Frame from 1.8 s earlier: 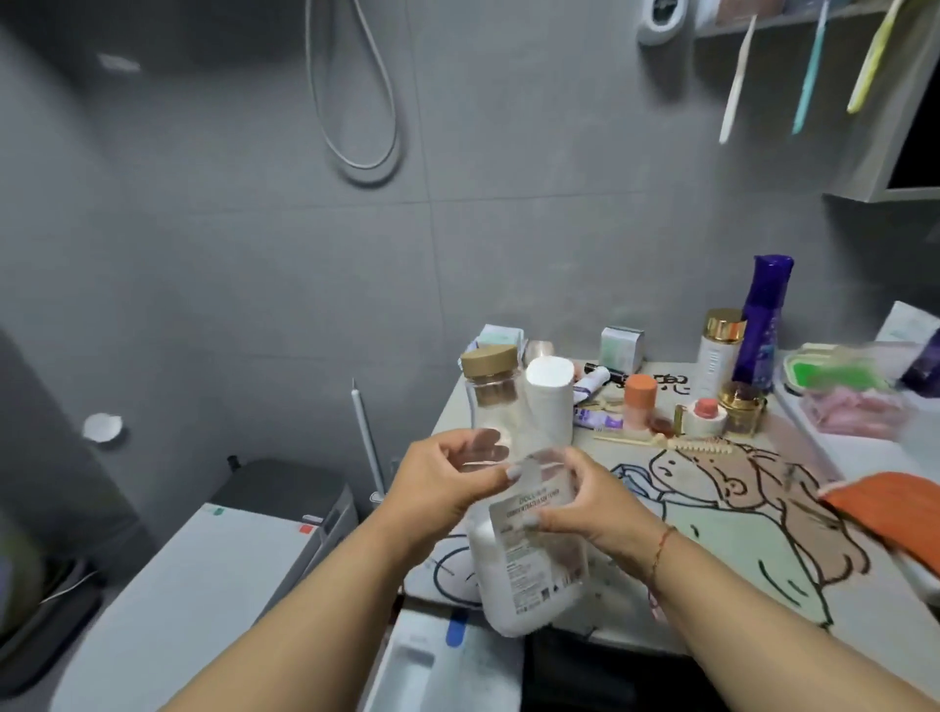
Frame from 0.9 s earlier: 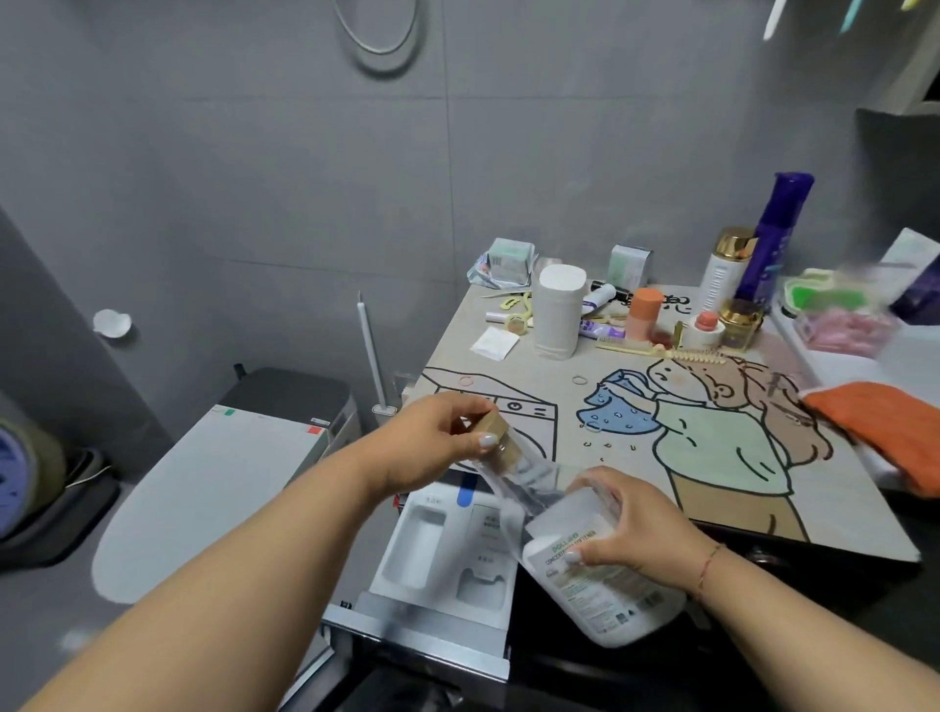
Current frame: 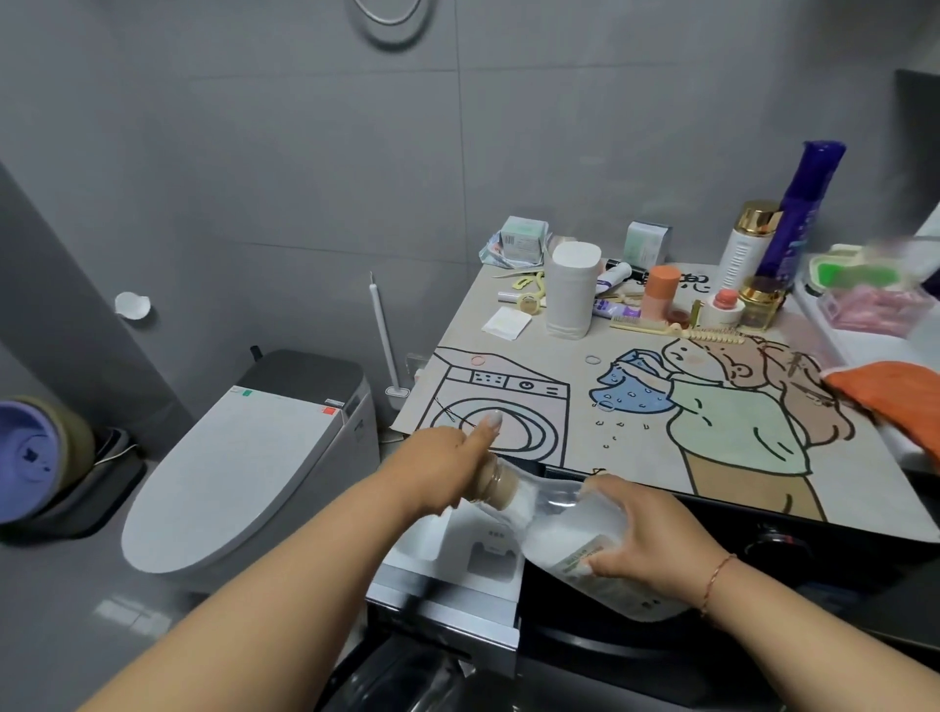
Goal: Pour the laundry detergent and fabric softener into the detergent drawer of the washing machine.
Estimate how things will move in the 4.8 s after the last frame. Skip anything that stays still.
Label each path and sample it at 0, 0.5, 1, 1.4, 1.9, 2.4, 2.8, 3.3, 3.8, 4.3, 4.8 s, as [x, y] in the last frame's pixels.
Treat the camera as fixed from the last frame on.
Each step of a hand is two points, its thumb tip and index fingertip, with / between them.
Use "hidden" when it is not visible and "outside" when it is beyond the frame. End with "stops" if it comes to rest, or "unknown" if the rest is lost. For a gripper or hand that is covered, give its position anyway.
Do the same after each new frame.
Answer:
clear plastic softener bottle: [587, 546] [606, 566] [604, 579] [607, 578] [624, 585] [640, 577] [639, 572] [643, 565] [635, 557] [627, 544] [624, 536]
tan bottle cap: [485, 477] [505, 501] [500, 513] [494, 508] [503, 512] [473, 502] [463, 501] [466, 501] [466, 497] [459, 496] [454, 498]
left hand: [503, 417]/[476, 473] [521, 475]/[482, 497] [515, 507]/[488, 506] [481, 535]/[507, 492] [497, 531]/[498, 503] [471, 478]/[458, 503] [460, 478]/[448, 504] [463, 477]/[452, 506] [461, 473]/[448, 500] [455, 472]/[445, 501] [448, 472]/[438, 501]
right hand: [577, 571]/[576, 503] [602, 595]/[590, 521] [599, 608]/[586, 532] [607, 605]/[589, 532] [621, 617]/[606, 535] [652, 612]/[625, 532] [650, 606]/[623, 525] [658, 597]/[626, 518] [648, 585]/[616, 499] [645, 568]/[612, 493] [642, 555]/[613, 496]

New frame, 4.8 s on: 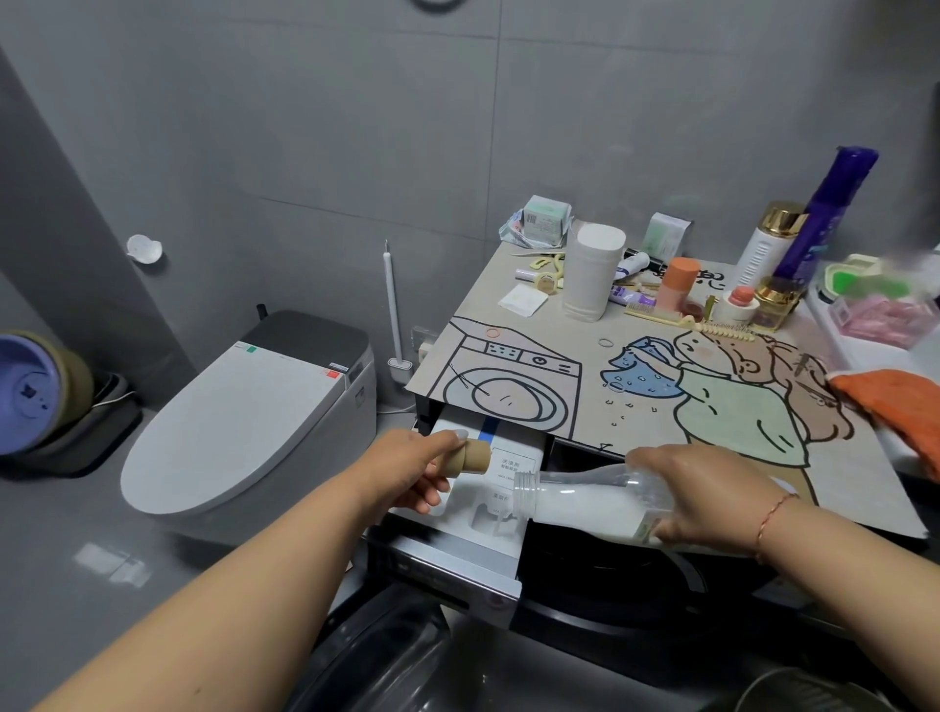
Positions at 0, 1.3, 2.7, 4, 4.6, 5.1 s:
clear plastic softener bottle: [629, 505] [631, 494] [627, 516] [644, 503] [713, 426] [786, 193]
tan bottle cap: [467, 457] [462, 452] [519, 434] [553, 383] [664, 282] [852, 57]
left hand: [465, 431]/[451, 459] [460, 425]/[448, 457] [526, 409]/[512, 440] [569, 373]/[560, 376] [672, 274]/[666, 292] [756, 145]/[788, 190]
right hand: [646, 524]/[621, 467] [644, 506]/[623, 453] [614, 538]/[615, 454] [630, 516]/[637, 458] [708, 429]/[709, 383] [782, 187]/[812, 178]

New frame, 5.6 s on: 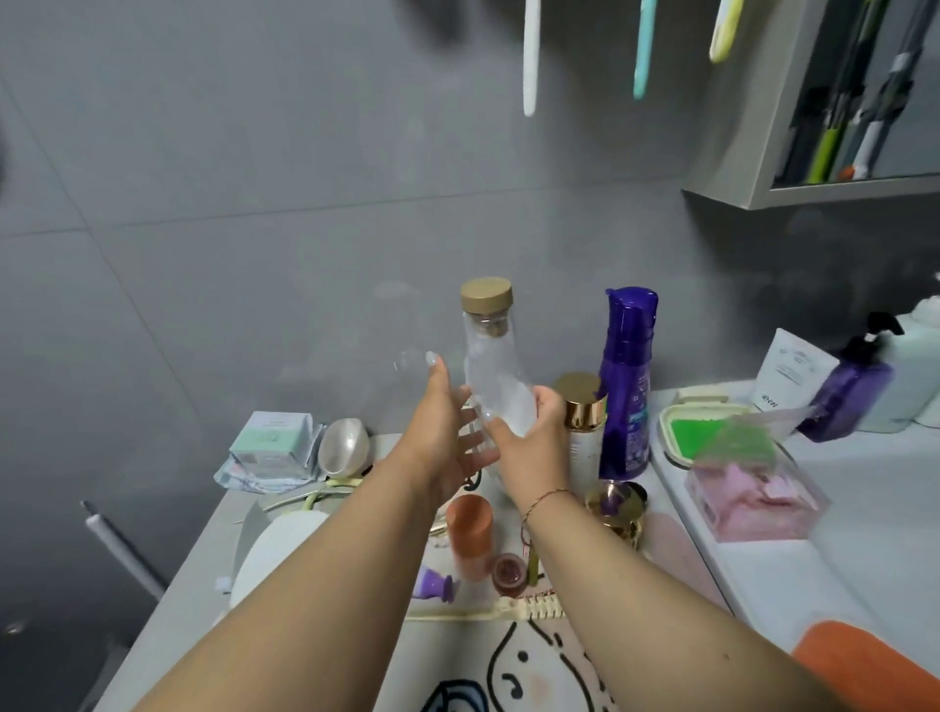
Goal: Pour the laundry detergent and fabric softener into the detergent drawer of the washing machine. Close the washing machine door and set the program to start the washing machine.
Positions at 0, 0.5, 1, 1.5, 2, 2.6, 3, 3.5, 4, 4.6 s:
tan bottle cap: [486, 295] [499, 317] stops
left hand: [438, 352]/[505, 390] [456, 368]/[505, 390] [405, 409]/[441, 424] outside unknown
right hand: [486, 410]/[521, 390] [493, 418]/[523, 389] [480, 450]/[504, 427] outside unknown

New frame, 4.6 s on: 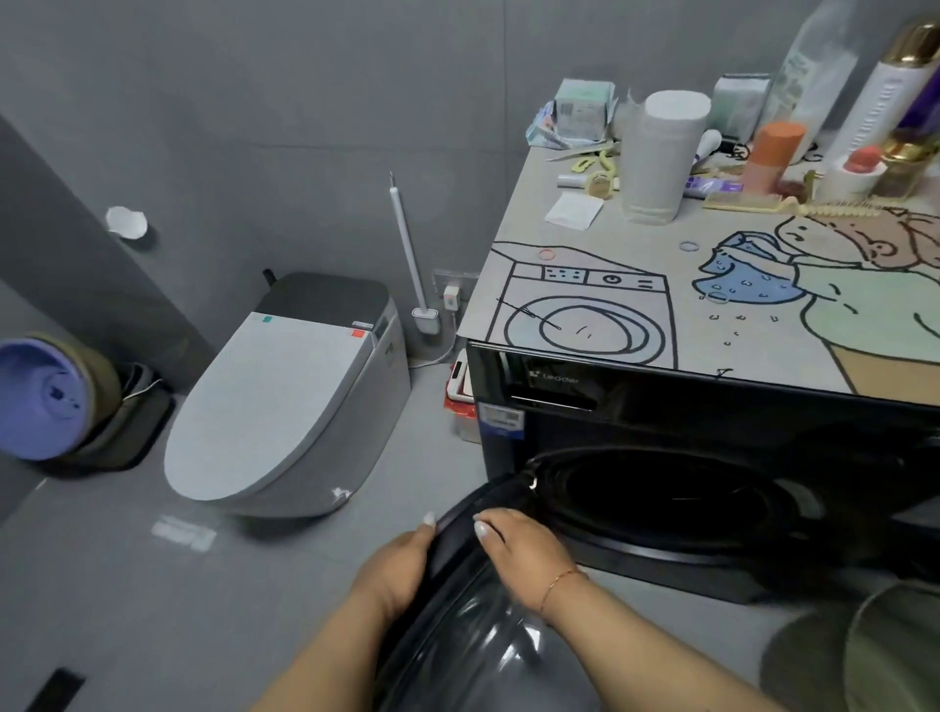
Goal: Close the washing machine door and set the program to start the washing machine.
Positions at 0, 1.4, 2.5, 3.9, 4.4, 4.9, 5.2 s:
round dark washing machine door: [477, 624] [697, 516] [760, 541] stops
left hand: [434, 510]/[446, 548] [774, 517]/[790, 538] [840, 501]/[863, 499] [792, 346]/[810, 316] [789, 347]/[809, 316] [789, 347]/[809, 316] [801, 332]/[805, 318]
right hand: [478, 520]/[472, 517] [860, 559]/[815, 578] [894, 502]/[914, 505] [903, 449]/outside [901, 475]/outside [884, 461]/outside [887, 408]/outside

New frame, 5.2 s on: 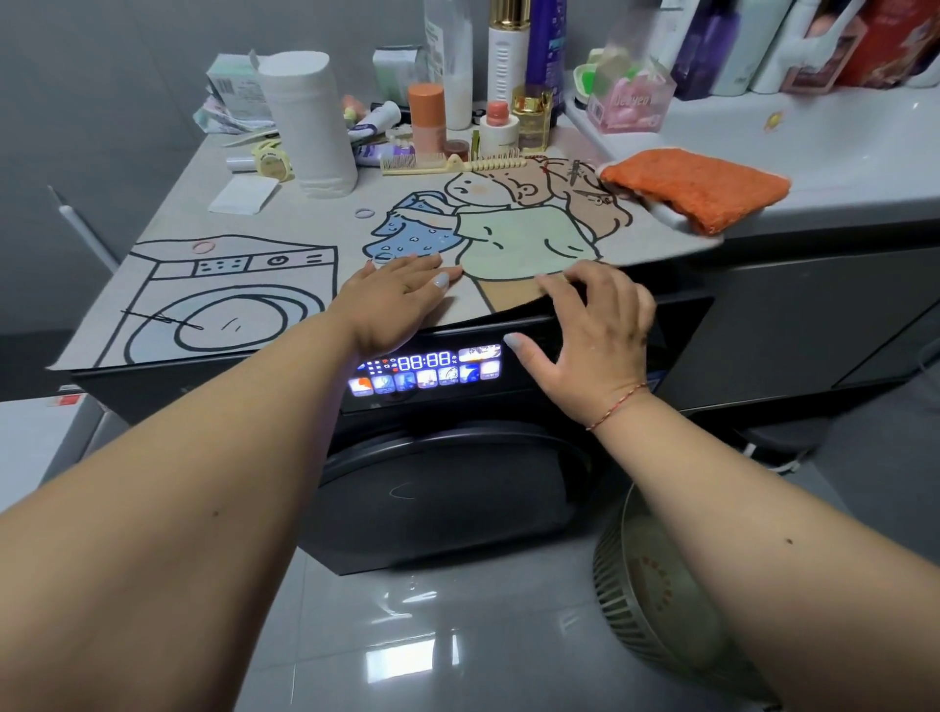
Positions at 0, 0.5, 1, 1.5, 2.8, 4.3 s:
right hand: [515, 326]/[550, 280] [487, 388]/[519, 291] [489, 387]/[522, 292] [488, 378]/[527, 296] [479, 389]/[528, 295] [477, 390]/[529, 297]

